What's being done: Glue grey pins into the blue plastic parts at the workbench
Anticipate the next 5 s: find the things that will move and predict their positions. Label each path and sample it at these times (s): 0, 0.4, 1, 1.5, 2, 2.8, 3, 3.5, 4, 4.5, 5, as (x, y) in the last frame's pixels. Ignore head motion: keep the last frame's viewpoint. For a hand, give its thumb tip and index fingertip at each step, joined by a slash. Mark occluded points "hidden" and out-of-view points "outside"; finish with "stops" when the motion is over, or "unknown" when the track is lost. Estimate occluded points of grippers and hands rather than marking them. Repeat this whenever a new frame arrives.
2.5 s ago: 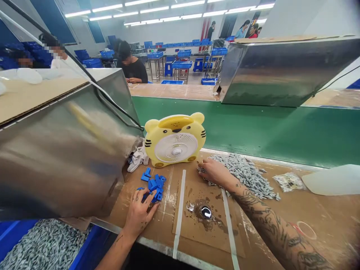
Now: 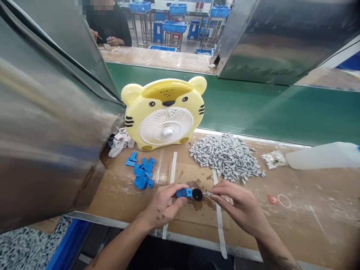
blue plastic part: (184, 193) (193, 196) (198, 195) (211, 120) (242, 127) stops
blue plastic part: hidden hidden hidden hidden (131, 181) (185, 197) (190, 204) (182, 201) (187, 196) (189, 197) (204, 120)
grey pin: (207, 194) (210, 199) (206, 195) (215, 117) (245, 127) stops
grey pin: hidden hidden hidden hidden hidden (218, 184) (217, 194) (205, 196) (206, 198) (197, 196) hidden
left hand: (186, 199)/(190, 189) (194, 202)/(201, 192) (198, 200)/(203, 193) (137, 191)/(140, 183) (133, 184)/(136, 177) (181, 193)/(184, 180) (185, 198)/(191, 185) (183, 202)/(187, 193) (190, 201)/(195, 190) (196, 204)/(200, 196) (142, 182)/(145, 174)
right hand: (212, 195)/(208, 196) (218, 202)/(213, 200) (204, 196)/(202, 200) (210, 116)/(212, 120) (195, 153)/(189, 152) (215, 180)/(211, 178) (214, 189)/(214, 189) (206, 194)/(203, 197) (210, 197)/(207, 198) (199, 199)/(194, 201) (208, 119)/(207, 122)

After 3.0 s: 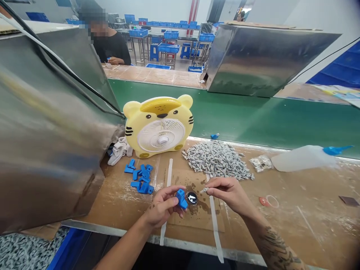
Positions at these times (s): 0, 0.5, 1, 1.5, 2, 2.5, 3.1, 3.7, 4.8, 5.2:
blue plastic part: (182, 199) (175, 195) (177, 190) (179, 190) (193, 127) (231, 135) stops
blue plastic part: hidden hidden hidden hidden hidden (128, 186) (121, 189) (175, 203) (173, 200) (173, 197)
grey pin: (204, 191) (195, 194) (193, 191) (184, 186) hidden hidden (234, 132) stops
grey pin: hidden hidden hidden hidden hidden hidden (185, 158) (216, 185) (208, 192) (209, 191)
left hand: (180, 200)/(185, 188) (179, 205)/(182, 196) (185, 204)/(190, 193) (190, 205)/(194, 198) (140, 188)/(143, 181) (132, 194)/(138, 191) (127, 191)/(128, 182) (179, 214)/(180, 195) (179, 207)/(181, 196) (177, 203)/(181, 192)
right hand: (206, 191)/(206, 191) (199, 197)/(197, 200) (203, 198)/(199, 199) (191, 200)/(188, 202) (199, 128)/(199, 131) (184, 155)/(186, 157) (189, 156)/(183, 155) (216, 184)/(213, 184) (208, 190)/(204, 188) (211, 193)/(205, 187)

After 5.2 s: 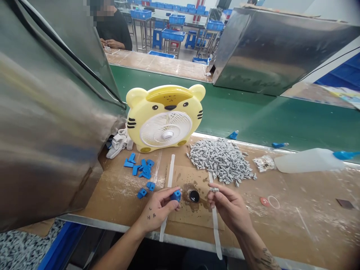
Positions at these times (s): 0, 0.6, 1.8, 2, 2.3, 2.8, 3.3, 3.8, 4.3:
blue plastic part: (176, 196) (173, 199) (185, 195) (187, 197) (186, 188) (199, 129) (251, 139) stops
blue plastic part: (142, 193) (142, 193) (142, 193) (142, 193) (142, 193) (142, 193) (158, 189) (179, 195) (182, 195)
grey pin: (214, 190) (198, 196) (196, 197) (193, 199) (199, 174) (205, 145) (209, 126) stops
grey pin: hidden hidden hidden hidden hidden hidden (185, 145) (204, 194) (203, 196)
left hand: (179, 201)/(183, 189) (178, 204)/(183, 195) (187, 200)/(192, 196) (191, 203)/(196, 200) (190, 194)/(194, 189) (141, 194)/(147, 188) (162, 194)/(167, 184) (182, 200)/(186, 191) (184, 201)/(188, 192)
right hand: (216, 192)/(208, 186) (201, 198)/(196, 196) (204, 199)/(197, 196) (197, 201)/(191, 200) (195, 191)/(191, 192) (203, 126)/(201, 125) (188, 154)/(185, 155) (208, 198)/(202, 198) (210, 199)/(201, 199)

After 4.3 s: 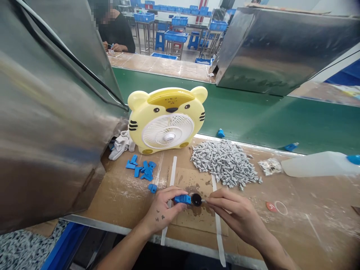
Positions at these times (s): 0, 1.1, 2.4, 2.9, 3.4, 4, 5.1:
blue plastic part: (183, 199) (200, 152) (209, 135) stops
blue plastic part: (152, 188) hidden (177, 202) (179, 203) (188, 201) (195, 202) (180, 197)
grey pin: (204, 201) (210, 149) (211, 131) stops
grey pin: hidden hidden (211, 206) (199, 201) (207, 204) (201, 204) (221, 214)
left hand: (186, 204)/(189, 196) (168, 185)/(169, 171) (181, 208)/(186, 198) (180, 209)/(185, 199) (189, 205)/(195, 198) (194, 204)/(201, 199) (181, 199)/(187, 192)
right hand: (212, 203)/(203, 203) (208, 152)/(203, 152) (212, 206)/(213, 206) (203, 201)/(200, 203) (215, 206)/(212, 207) (202, 205)/(199, 207) (223, 217)/(222, 218)

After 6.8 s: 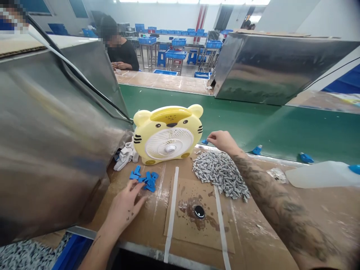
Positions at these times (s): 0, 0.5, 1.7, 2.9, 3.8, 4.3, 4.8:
blue plastic part: (205, 142) hidden (252, 148) stops
blue plastic part: hidden (154, 189) (183, 211) (198, 180) (202, 141) stops
blue plastic part: hidden hidden hidden hidden (161, 188) (172, 200) (186, 206)
grey pin: hidden hidden (205, 211) (208, 179) (205, 139) stops
grey pin: hidden hidden hidden hidden hidden (211, 192) (204, 213)
left hand: (143, 192)/(145, 185) (149, 193)/(149, 185) (185, 215)/(189, 206) (183, 196)/(183, 177) (158, 190)/(162, 185) (172, 201)/(172, 198) (187, 210)/(187, 200)
right hand: (209, 140)/(209, 142) (195, 151)/(196, 151) (208, 213)/(204, 218) (204, 176)/(202, 178) (195, 165)/(191, 167) (215, 193)/(213, 196) (210, 214)/(207, 217)

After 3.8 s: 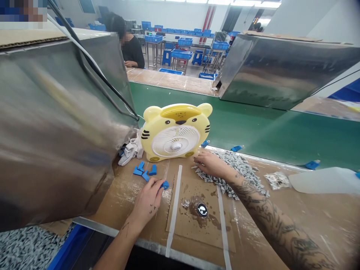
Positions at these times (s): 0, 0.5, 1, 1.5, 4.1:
blue plastic part: (165, 184) (178, 196) (191, 202) (191, 205) (214, 135)
grey pin: hidden (213, 192) (204, 211) (205, 213) (217, 131)
left hand: (162, 186)/(165, 181) (177, 197)/(177, 194) (192, 207)/(192, 197) (192, 208)/(197, 204) unknown
right hand: (199, 164)/(195, 165) (221, 191)/(217, 195) (214, 212)/(210, 215) (215, 211)/(212, 213) unknown

